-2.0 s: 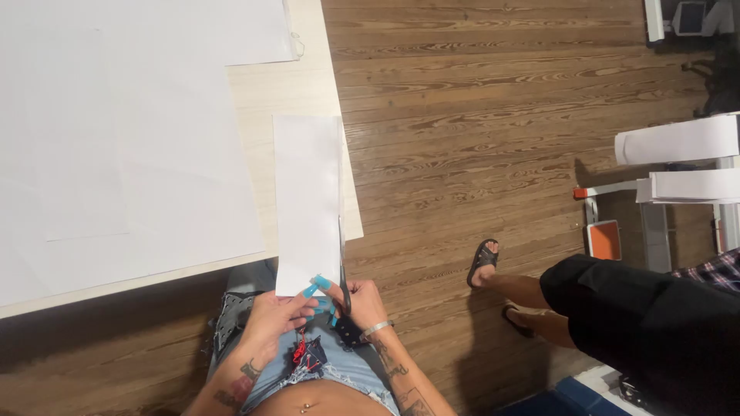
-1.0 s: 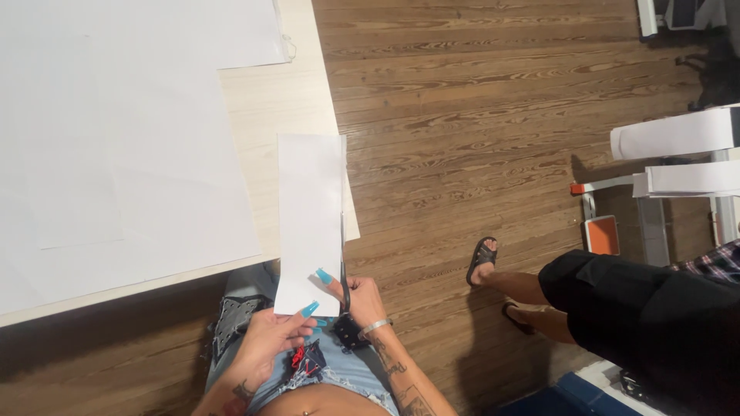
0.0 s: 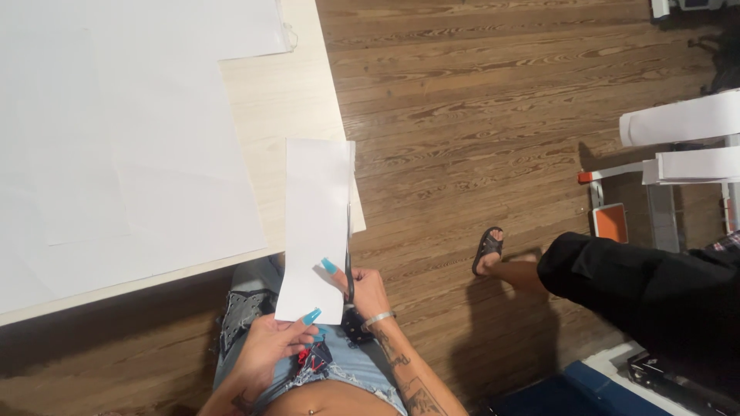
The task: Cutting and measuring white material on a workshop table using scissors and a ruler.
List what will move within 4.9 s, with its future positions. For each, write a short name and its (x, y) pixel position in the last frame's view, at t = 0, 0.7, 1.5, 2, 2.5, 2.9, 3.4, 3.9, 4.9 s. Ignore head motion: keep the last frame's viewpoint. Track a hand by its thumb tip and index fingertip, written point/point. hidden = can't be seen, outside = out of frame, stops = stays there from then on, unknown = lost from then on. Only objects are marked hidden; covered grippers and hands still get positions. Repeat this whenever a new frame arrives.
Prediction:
scissors with black and red handles: (348, 254) (348, 248) (346, 241) (344, 238) (346, 233) (348, 233) (348, 231) (346, 231) (359, 240)
white rectangular fabric strip: (317, 231) (316, 240) (311, 247) (308, 253) (309, 259) (311, 260) (309, 266) (306, 268) (329, 207)
left hand: (312, 317)/(314, 322) (303, 332)/(309, 331) (292, 337)/(298, 342) (286, 347)/(290, 354) (284, 351)/(289, 363) (286, 354)/(291, 364) (282, 360)/(287, 365) (278, 360)/(285, 361) (329, 216)/(287, 164)
right hand: (325, 265)/(354, 296) (326, 262)/(352, 290) (323, 255)/(348, 286) (322, 250)/(344, 281) (325, 247)/(348, 275) (325, 244)/(350, 274) (326, 244)/(349, 270) (324, 244)/(346, 274) (337, 268)/(352, 281)

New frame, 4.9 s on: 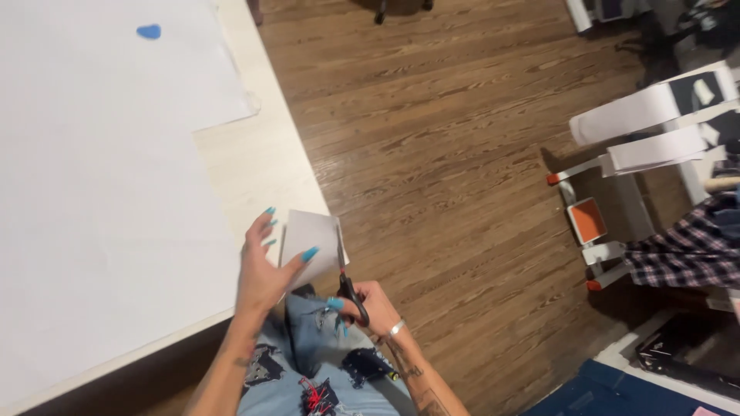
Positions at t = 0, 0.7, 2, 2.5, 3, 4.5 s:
scissors with black and red handles: (343, 274) (370, 285) (351, 303) (351, 309) (358, 311) (352, 252)
white rectangular fabric strip: (310, 248) (298, 253) (274, 290) (273, 293) (288, 304) (285, 274)
left hand: (311, 257)/(264, 216) (291, 265)/(272, 265) (269, 315)/(256, 349) (277, 322)/(266, 342) (289, 326)/(266, 346) (283, 274)/(267, 305)
right hand: (327, 304)/(344, 315) (344, 339)/(345, 317) (319, 355)/(332, 334) (316, 358)/(336, 348) (320, 359)/(339, 344) (323, 299)/(343, 292)

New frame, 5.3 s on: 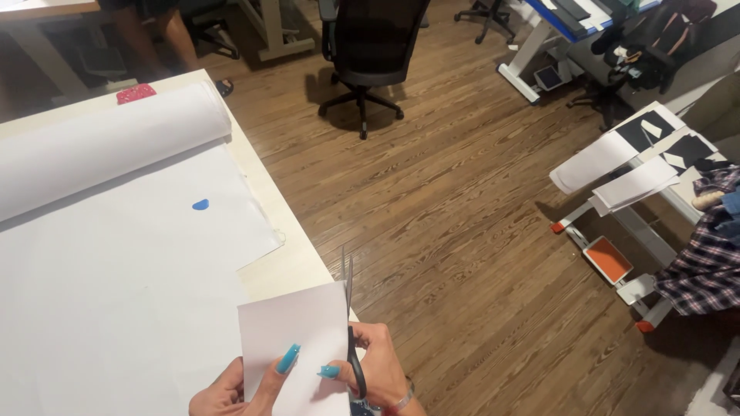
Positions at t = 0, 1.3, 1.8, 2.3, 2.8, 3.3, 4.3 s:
scissors with black and red handles: (350, 327) (376, 344) (353, 267) (350, 293) (354, 286) (332, 365) (311, 403)
white rectangular fabric strip: (296, 356) (283, 337) (191, 214) (175, 200) stops
white rectangular pattern template: (138, 384) (138, 384) (138, 384) (138, 384) (138, 384) outside (183, 391)
thin white fabric trimming: hidden (349, 319) (332, 330) (338, 339) (332, 335) (331, 339) hidden
left hand: (292, 339)/(279, 352) (265, 318)/(264, 312) (151, 194)/(137, 194) (200, 264)/(170, 250) (263, 379)/(248, 352) (159, 395)/(123, 370) (180, 385)/(172, 346)
right hand: (322, 358)/(339, 356) (356, 343)/(342, 347) (330, 295)/(334, 290) (347, 308)/(351, 277) (333, 297)/(341, 279) (304, 388)/(321, 359) outside/(319, 368)

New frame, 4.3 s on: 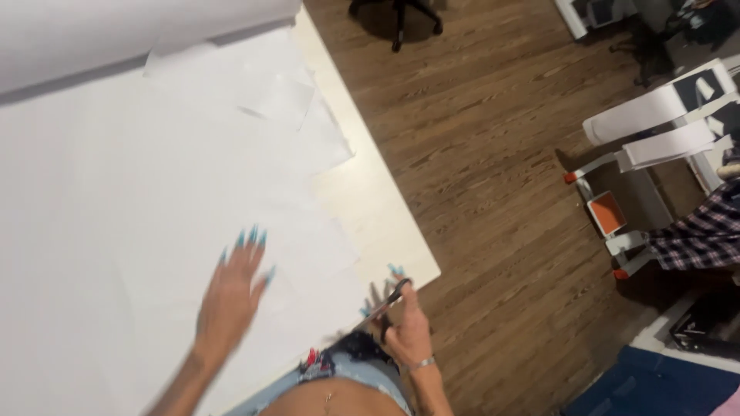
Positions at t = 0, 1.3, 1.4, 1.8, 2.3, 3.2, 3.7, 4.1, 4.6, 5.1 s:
scissors with black and red handles: (387, 306) (380, 227) (372, 226) (383, 242) (381, 209) (353, 183) stops
white rectangular fabric strip: (231, 83) (231, 83) (231, 83) (248, 88) (169, 122) (166, 109) stops
white rectangular pattern template: (266, 283) (309, 260) (311, 263) (311, 260) (311, 260) (312, 260) (313, 255) (313, 249) (314, 240) (326, 244)
blue tailor's chalk: (264, 98) (264, 98) (264, 98) (264, 98) (264, 98) (260, 91) (288, 98) stops
left hand: (269, 278)/(262, 240) (328, 275)/(302, 234) (326, 263)/(295, 231) (323, 135)/(300, 105) (185, 167)/(162, 144) (362, 242)/(328, 236) (332, 225)/(295, 231) (331, 220)/(299, 224) (354, 230)/(333, 241) (361, 231)/(347, 246)
right hand: (387, 318)/(398, 277) (385, 245)/(400, 224) (385, 245)/(393, 217) (409, 246)/(398, 229) (398, 225)/(406, 213) (263, 98)/(243, 78) (340, 172)/(315, 167) (370, 188)/(340, 198) (317, 170)/(292, 181) (321, 166)/(299, 179)

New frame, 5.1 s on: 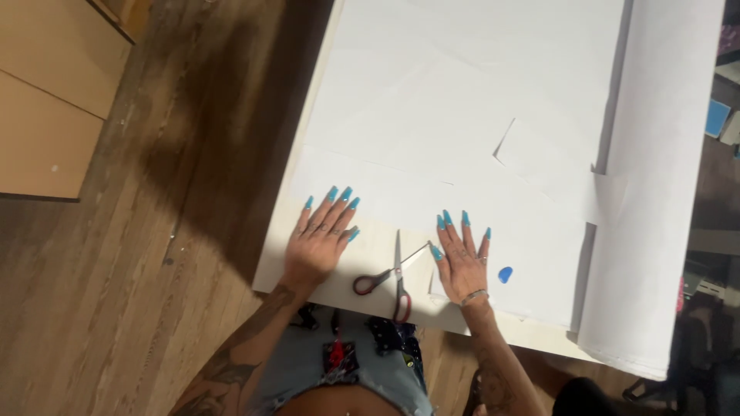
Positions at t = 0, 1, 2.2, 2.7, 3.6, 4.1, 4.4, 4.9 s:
right hand: (433, 252)/(437, 223) (437, 254)/(435, 226) (455, 246)/(456, 216) (436, 252)/(430, 224) (443, 254)/(439, 229) (441, 253)/(436, 228) (443, 251)/(438, 227) (457, 247)/(455, 219)

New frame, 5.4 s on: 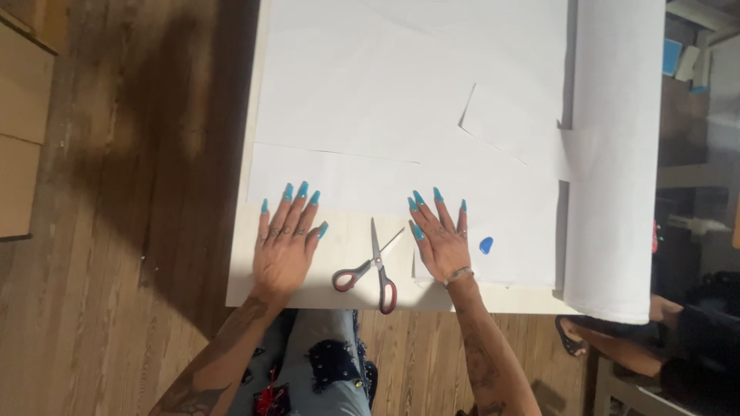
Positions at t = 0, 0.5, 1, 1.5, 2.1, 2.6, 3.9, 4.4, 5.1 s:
left hand: (327, 226)/(321, 197) (328, 226)/(322, 197) (323, 231)/(320, 203) (325, 231)/(322, 202) (396, 197)/(396, 163) (404, 198)/(403, 162) (399, 199)/(396, 165) (409, 196)/(403, 158) (407, 206)/(410, 171)
right hand: (420, 233)/(410, 208) (420, 230)/(409, 202) (438, 228)/(434, 201) (419, 233)/(411, 209) (419, 231)/(413, 206) (418, 233)/(411, 209) (422, 234)/(412, 211) (422, 231)/(414, 208) (476, 252)/(501, 249)

